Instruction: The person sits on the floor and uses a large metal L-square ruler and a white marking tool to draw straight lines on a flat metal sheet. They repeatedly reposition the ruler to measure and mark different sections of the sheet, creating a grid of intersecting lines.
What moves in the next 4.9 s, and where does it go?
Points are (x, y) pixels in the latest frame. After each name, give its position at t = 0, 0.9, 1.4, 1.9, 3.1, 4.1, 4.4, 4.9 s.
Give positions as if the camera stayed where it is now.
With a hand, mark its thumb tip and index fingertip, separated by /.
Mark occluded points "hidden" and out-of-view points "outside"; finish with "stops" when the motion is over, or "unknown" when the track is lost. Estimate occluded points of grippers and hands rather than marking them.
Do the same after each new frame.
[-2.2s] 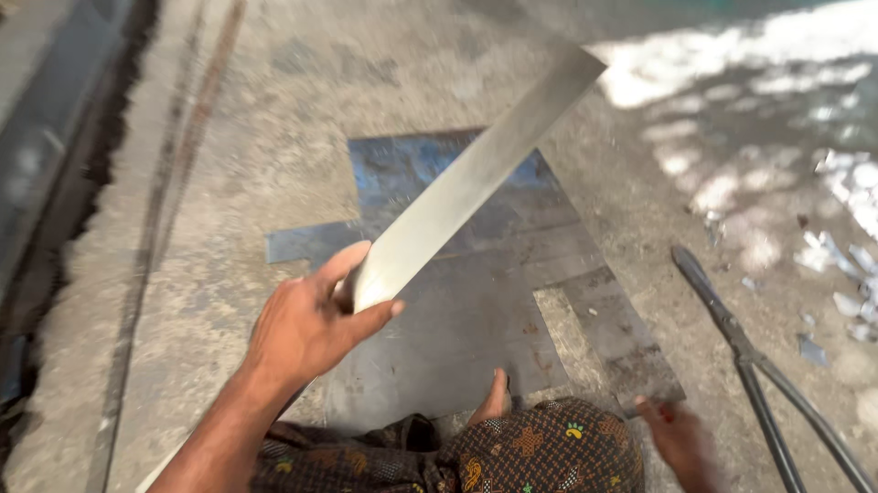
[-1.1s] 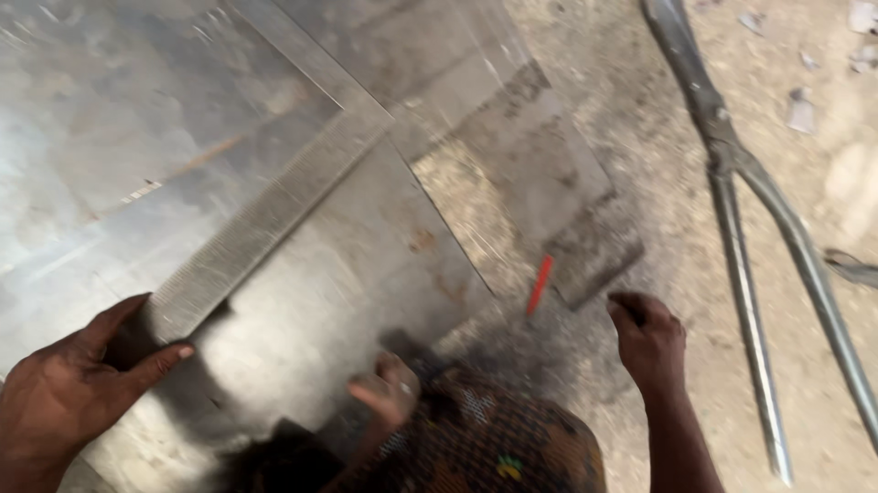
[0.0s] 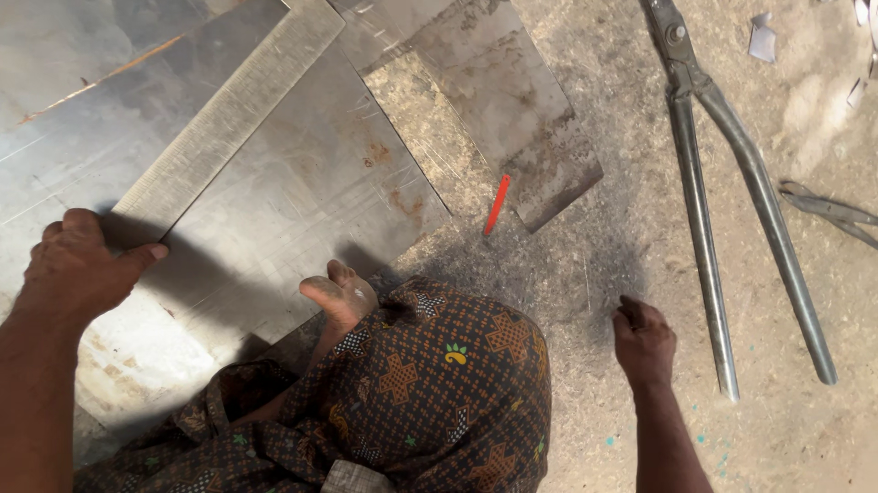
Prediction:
metal L-square ruler: (226, 120) (217, 105) (215, 116) (211, 120) (198, 146) (102, 66) (132, 50) (169, 39)
small white chalk marker: hidden hidden hidden (637, 333) hidden outside outside outside
left hand: (162, 257)/(85, 240) (147, 250)/(104, 256) (146, 251)/(84, 261) (147, 255)/(64, 245) (145, 251)/(81, 237) (12, 163)/outside (34, 154)/outside (47, 154)/outside
right hand: (617, 312)/(619, 300) (595, 332)/(596, 337) (609, 344)/(605, 347) (626, 340)/(623, 341) (524, 286)/(527, 282) outside outside outside

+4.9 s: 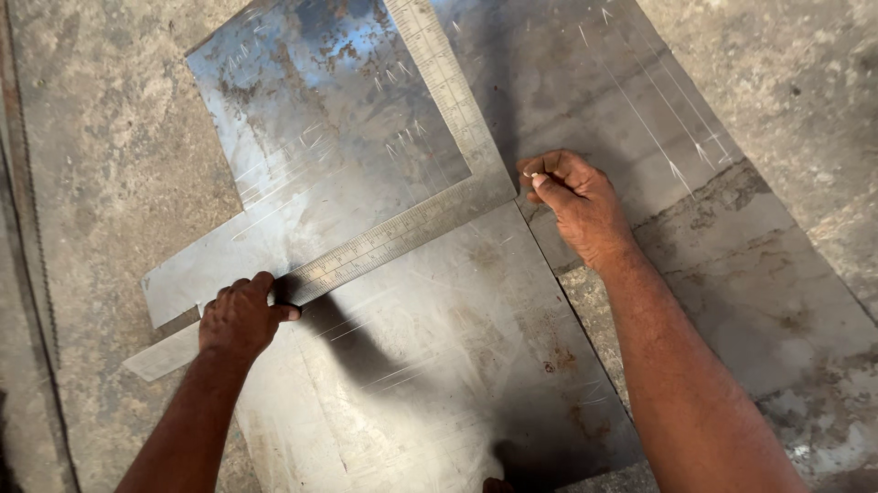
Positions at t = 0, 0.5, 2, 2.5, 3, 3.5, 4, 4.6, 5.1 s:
small white chalk marker: (532, 175) (524, 181) (510, 200) (513, 203) (537, 183) (543, 179) (544, 176) (513, 197) (502, 205)
right hand: (533, 178)/(523, 175) (528, 180)/(518, 180) (518, 206)/(516, 200) (520, 205)/(518, 197) (541, 190)/(541, 186) (550, 184)/(547, 180) (552, 182)/(548, 181) (521, 201)/(520, 197) (517, 212)/(509, 208)

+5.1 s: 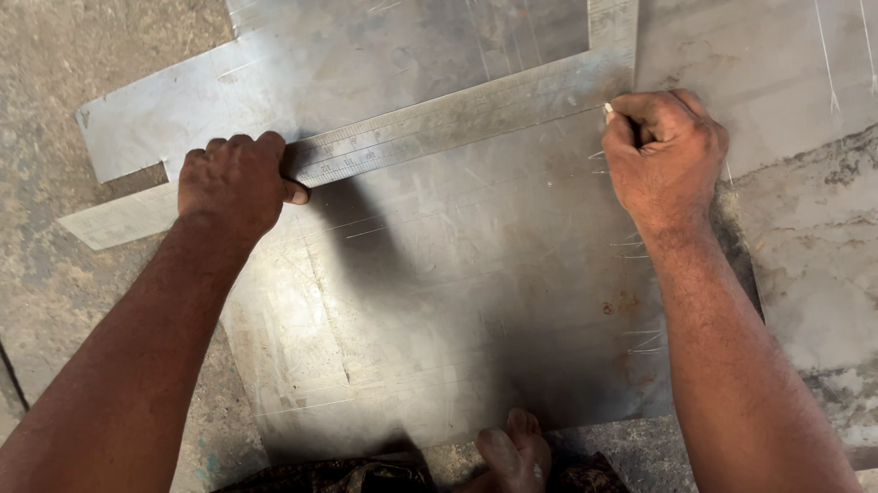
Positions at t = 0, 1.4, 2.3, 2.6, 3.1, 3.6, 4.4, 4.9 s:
metal L-square ruler: (432, 126) (402, 136) (393, 140) (406, 141) (397, 143) (360, 153) (286, 176) (369, 150)
small white chalk marker: (608, 110) (606, 110) (613, 71) (615, 61) (485, 92) (472, 70) (424, 93) (276, 208)
left hand: (306, 200)/(264, 173) (305, 200)/(267, 170) (288, 205)/(250, 168) (288, 205)/(255, 167) (292, 205)/(256, 166) (244, 195)/(201, 155) (151, 232)/(139, 186) (172, 231)/(151, 184)
right hand: (625, 122)/(618, 114) (621, 129)/(613, 137) (620, 84)/(634, 80) (615, 65)/(612, 51) (444, 135)/(430, 99) (430, 159)/(438, 106) (376, 144)/(381, 112) (280, 212)/(277, 202)

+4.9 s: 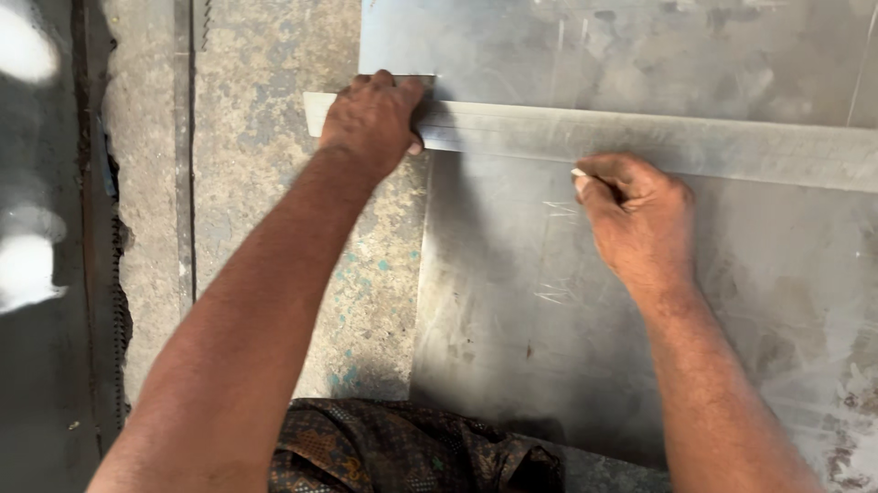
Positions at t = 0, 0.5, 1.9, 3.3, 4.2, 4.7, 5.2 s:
metal L-square ruler: (658, 144) (644, 142) (583, 140) (574, 133) (570, 131) (599, 137) (621, 141)
small white chalk marker: (579, 174) (561, 172) (533, 200) (521, 163) (520, 161) (528, 204) (873, 234)
left hand: (412, 148)/(409, 93) (413, 148)/(407, 92) (397, 138)/(407, 79) (400, 138)/(406, 85) (400, 133)/(409, 79) (412, 136)/(411, 91) (412, 150)/(408, 90)
right hand: (582, 179)/(583, 167) (568, 179)/(570, 169) (546, 191)/(545, 184) (533, 173)/(527, 167) (535, 167)/(527, 160) (545, 206)/(545, 198) outside

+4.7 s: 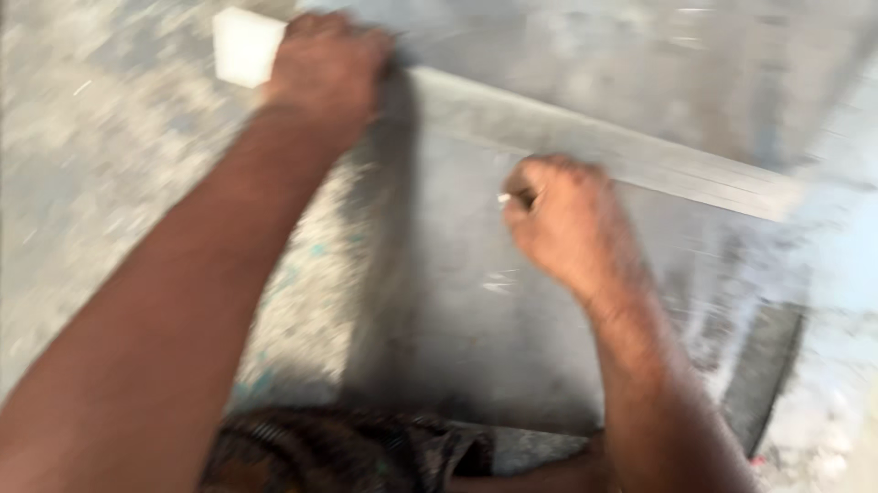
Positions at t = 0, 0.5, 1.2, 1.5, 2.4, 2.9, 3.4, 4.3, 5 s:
small white chalk marker: (503, 199) (746, 247) (743, 223) (741, 221) (736, 221) (730, 220) (750, 241) (751, 224) (741, 220)
left hand: (368, 104)/(372, 52) (372, 122)/(371, 51) (369, 121)/(352, 59) (370, 122)/(351, 62) (371, 124)/(352, 62) (373, 124)/(356, 61) (371, 127)/(358, 60) (377, 123)/(366, 50) (364, 123)/(344, 57)
right hand: (521, 202)/(521, 194) (749, 258)/(748, 245) (746, 234)/(747, 226) (741, 233)/(741, 228) (738, 234)/(738, 227) (734, 235)/(734, 226) (754, 252)/(749, 245) (755, 232)/(759, 227) (743, 229)/(745, 226)

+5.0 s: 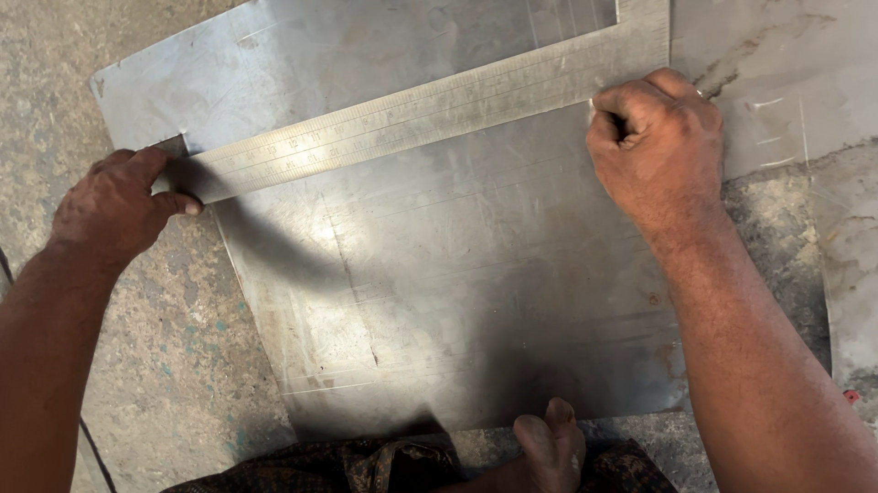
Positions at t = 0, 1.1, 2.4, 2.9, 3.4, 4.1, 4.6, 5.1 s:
metal L-square ruler: (412, 116) (403, 117) (382, 124) (325, 137) (330, 143) (343, 140) (324, 145) (313, 148)
small white chalk marker: (593, 104) (577, 122) (640, 23) (582, 35) (578, 45) (440, 147) stops
left hand: (197, 210)/(162, 168) (193, 212)/(165, 160) (193, 208)/(162, 157) (167, 218)/(118, 167) (177, 217)/(127, 177) (172, 217)/(137, 174) (172, 213)/(143, 175) (167, 213)/(133, 172)
right hand: (604, 113)/(602, 109) (595, 133)/(593, 124) (648, 30)/(657, 19) (585, 42)/(593, 38) (586, 48)/(591, 43) (449, 154)/(448, 148) (452, 157)/(446, 159) (460, 150)/(455, 149)

